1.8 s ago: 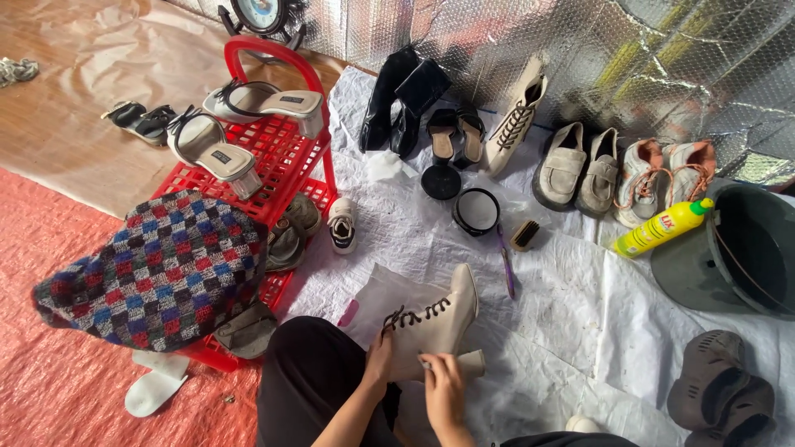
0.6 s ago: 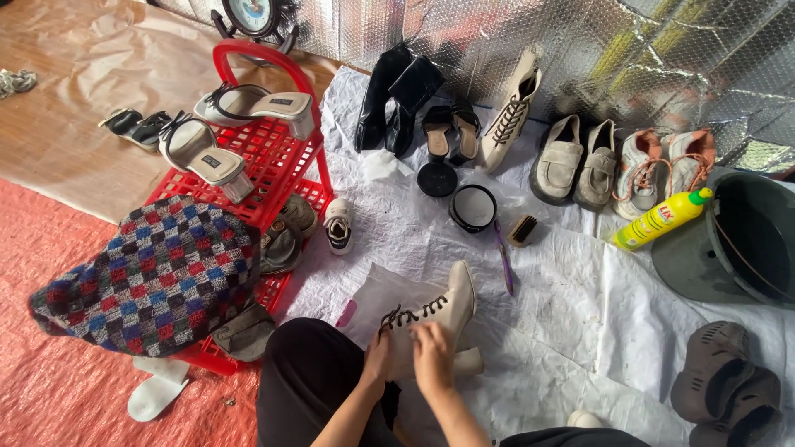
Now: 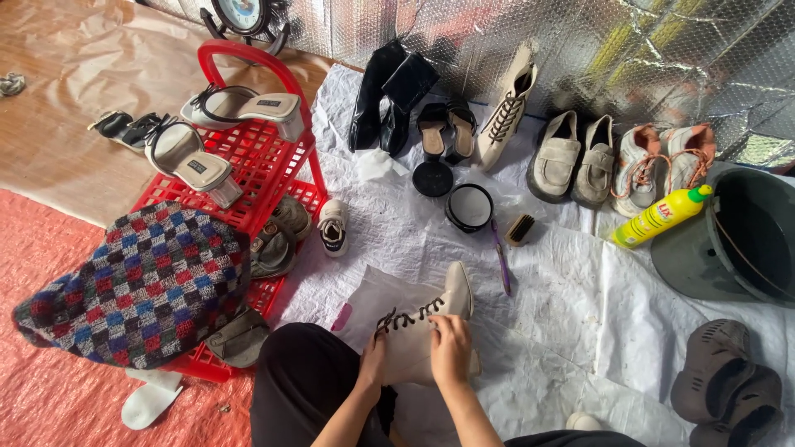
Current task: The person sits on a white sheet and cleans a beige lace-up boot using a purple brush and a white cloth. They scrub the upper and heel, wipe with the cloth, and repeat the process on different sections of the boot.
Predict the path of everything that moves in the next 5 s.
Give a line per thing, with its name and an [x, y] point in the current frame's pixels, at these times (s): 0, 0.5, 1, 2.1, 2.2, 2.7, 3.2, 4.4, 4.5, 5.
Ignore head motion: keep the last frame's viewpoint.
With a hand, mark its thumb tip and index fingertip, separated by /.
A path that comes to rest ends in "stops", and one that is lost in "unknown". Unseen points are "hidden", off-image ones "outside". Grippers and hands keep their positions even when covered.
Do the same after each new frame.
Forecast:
small white cloth: [434, 323] [432, 351] [401, 355] hidden hidden hidden hidden [462, 322] [454, 356] [459, 356]
left hand: [378, 330]/[382, 326] [378, 332]/[386, 328] [380, 334]/[387, 331] [380, 333]/[386, 329] [381, 333]/[393, 340] [383, 331]/[384, 328] stops
right hand: [436, 331]/[431, 318] [434, 356]/[433, 345] [410, 362]/[399, 349] [421, 343]/[410, 326] [408, 366]/[393, 354] [414, 352]/[398, 338] [437, 329]/[433, 320] [461, 326]/[461, 316] [451, 361]/[453, 350] [457, 358]/[459, 349]

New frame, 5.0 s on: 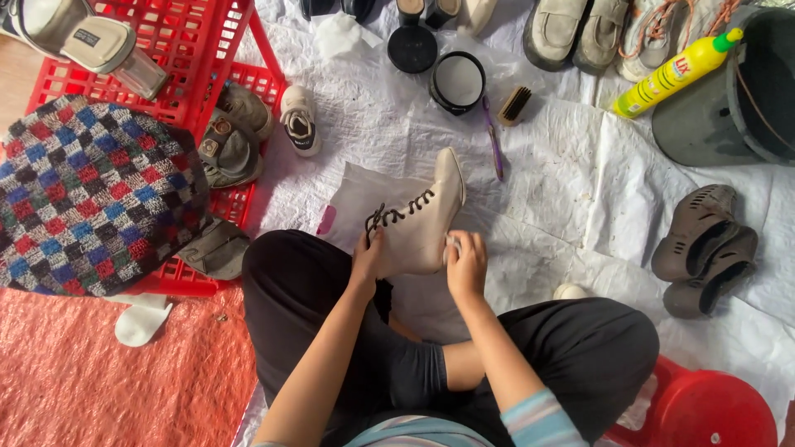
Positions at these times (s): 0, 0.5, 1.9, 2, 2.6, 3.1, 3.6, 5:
beige lace-up heeled boot: [415, 225] [416, 226] [444, 242] [447, 241] [444, 244] [455, 249] [463, 253] [443, 242]
small white cloth: [452, 243] [466, 242] [515, 210] [510, 208] [500, 196] [509, 197] [523, 202] [507, 213]
left hand: [380, 223]/[369, 227] [380, 224]/[371, 227] [420, 259]/[405, 260] [419, 262]/[406, 261] [415, 270]/[397, 268] [425, 284]/[413, 273] [425, 289]/[419, 279] [414, 282]/[404, 273]
right hand: [450, 246]/[452, 237] [465, 247]/[466, 235] [515, 210]/[523, 200] [507, 207]/[515, 197] [497, 213]/[498, 201] [510, 208]/[508, 195] [523, 213]/[519, 201] [505, 211]/[506, 217]

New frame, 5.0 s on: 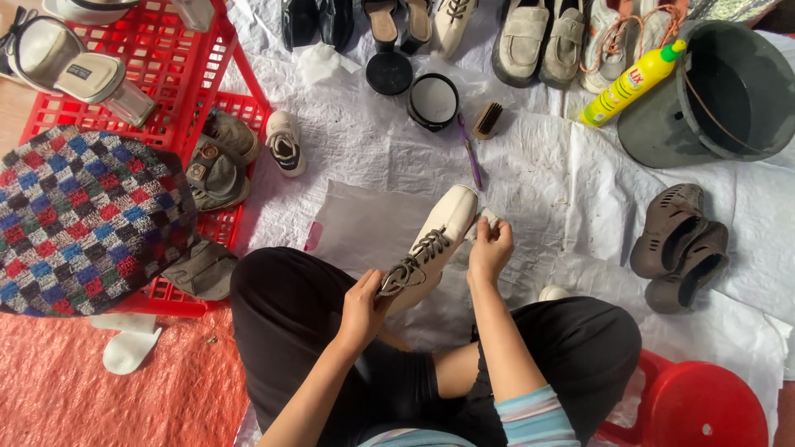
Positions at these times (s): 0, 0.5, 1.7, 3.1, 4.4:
beige lace-up heeled boot: [426, 252] [443, 258] [417, 240] [405, 260] [399, 261]
small white cloth: [486, 221] [505, 211] [470, 246] [457, 246] [425, 248]
left hand: [399, 292]/[389, 284] [411, 302]/[408, 291] [400, 275]/[378, 269] [401, 286]/[385, 287] [369, 269]/[390, 284]
right hand: [484, 220]/[486, 225] [505, 212]/[509, 216] [464, 245]/[468, 238] [457, 249]/[455, 240] [432, 256]/[421, 247]

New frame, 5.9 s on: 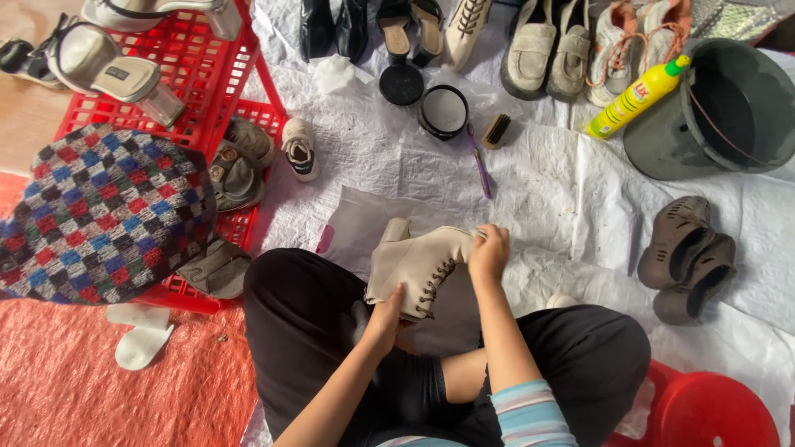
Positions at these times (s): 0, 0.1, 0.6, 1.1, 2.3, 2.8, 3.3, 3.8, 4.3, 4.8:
beige lace-up heeled boot: [414, 263] [412, 264] [420, 267] [426, 269] [446, 276] [442, 269] [418, 200] [398, 200] stops
small white cloth: [478, 235] [448, 228] [445, 249] [407, 246] [458, 248] [539, 258] [536, 276] [520, 274] [508, 239] [506, 106]
left hand: [404, 272]/[394, 288] [406, 276]/[397, 291] [416, 279]/[408, 289] [420, 286]/[411, 272] [431, 304]/[415, 312] [423, 295]/[406, 309] [416, 191]/[406, 195] [415, 219]/[437, 203] [404, 315]/[397, 279] [404, 309]/[401, 288]
right hand: [478, 240]/[479, 232] [448, 234]/[446, 226] [446, 251]/[442, 241] [418, 250]/[405, 242] [470, 255]/[454, 247] [536, 255]/[539, 252] [533, 265]/[536, 266] [520, 270]/[524, 268] [507, 239]/[509, 241] [506, 107]/[513, 112]

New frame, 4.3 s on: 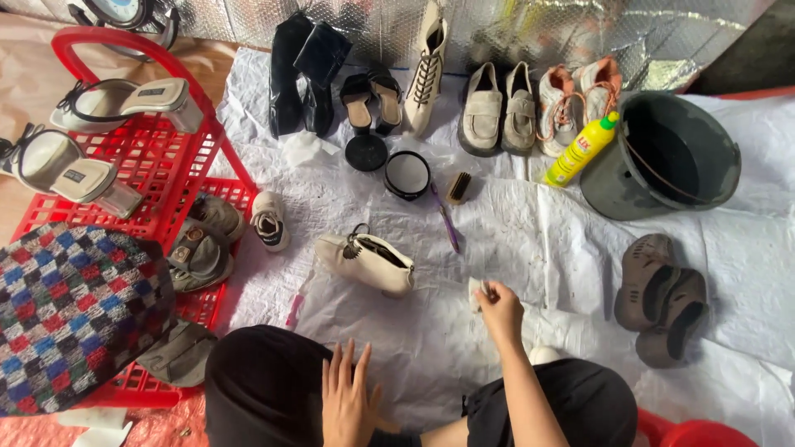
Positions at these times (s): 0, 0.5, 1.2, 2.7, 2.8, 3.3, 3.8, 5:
beige lace-up heeled boot: [369, 262] [369, 262] [369, 262] [361, 276] [359, 277] [358, 293] [351, 296] [382, 314]
small white cloth: [478, 292] [462, 164] [430, 163] stops
purple toothbrush: [446, 220] [446, 220] [440, 213] [685, 167] [699, 159] [689, 191] [698, 192] [448, 339]
left hand: [379, 384]/[368, 346] [377, 378]/[372, 356] [378, 381]/[377, 358] [367, 279]/[322, 267] [364, 283]/[342, 284] [361, 302]/[358, 301] [353, 311]/[359, 315] [364, 311]/[347, 299]
right hand: [477, 292]/[479, 294] [462, 165]/[469, 169] [438, 231]/[452, 231] [700, 174]/[698, 176] [713, 174]/[723, 163] [692, 219]/[690, 216] [706, 215]/[700, 208] [460, 355]/[449, 349]

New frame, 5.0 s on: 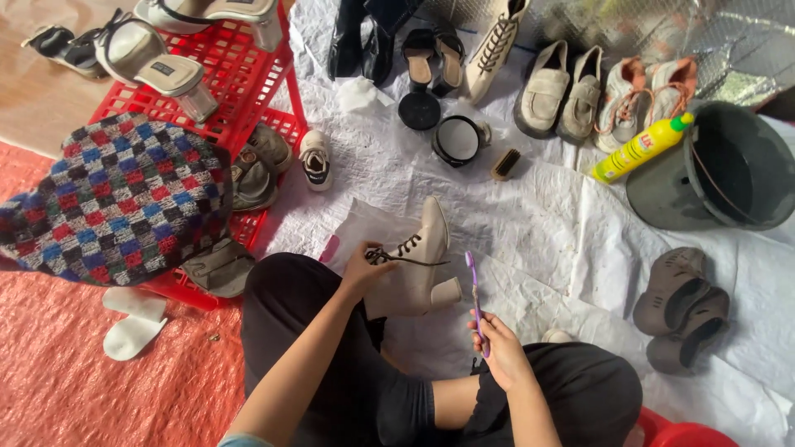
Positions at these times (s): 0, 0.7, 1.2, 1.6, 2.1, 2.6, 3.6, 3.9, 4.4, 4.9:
beige lace-up heeled boot: [407, 271] [411, 273] [409, 260] stops
purple toothbrush: [477, 302] [477, 298] [480, 298] [463, 292] [466, 291] [461, 292] [464, 297] [459, 300] [459, 295] [452, 295]
left hand: [398, 261]/[381, 248] [388, 280]/[382, 290] [380, 256]/[382, 255] [382, 255]/[369, 254] [380, 255]/[369, 254] [379, 257]/[368, 254] [376, 258]/[378, 256] stops
right hand: [481, 321]/[471, 313] [486, 315]/[468, 310] [495, 329]/[488, 308] [475, 323]/[470, 300] [477, 318]/[472, 295] [470, 318]/[466, 294] [473, 330]/[472, 306] [468, 335]/[467, 311] [467, 331]/[466, 306] [459, 326]/[459, 303]

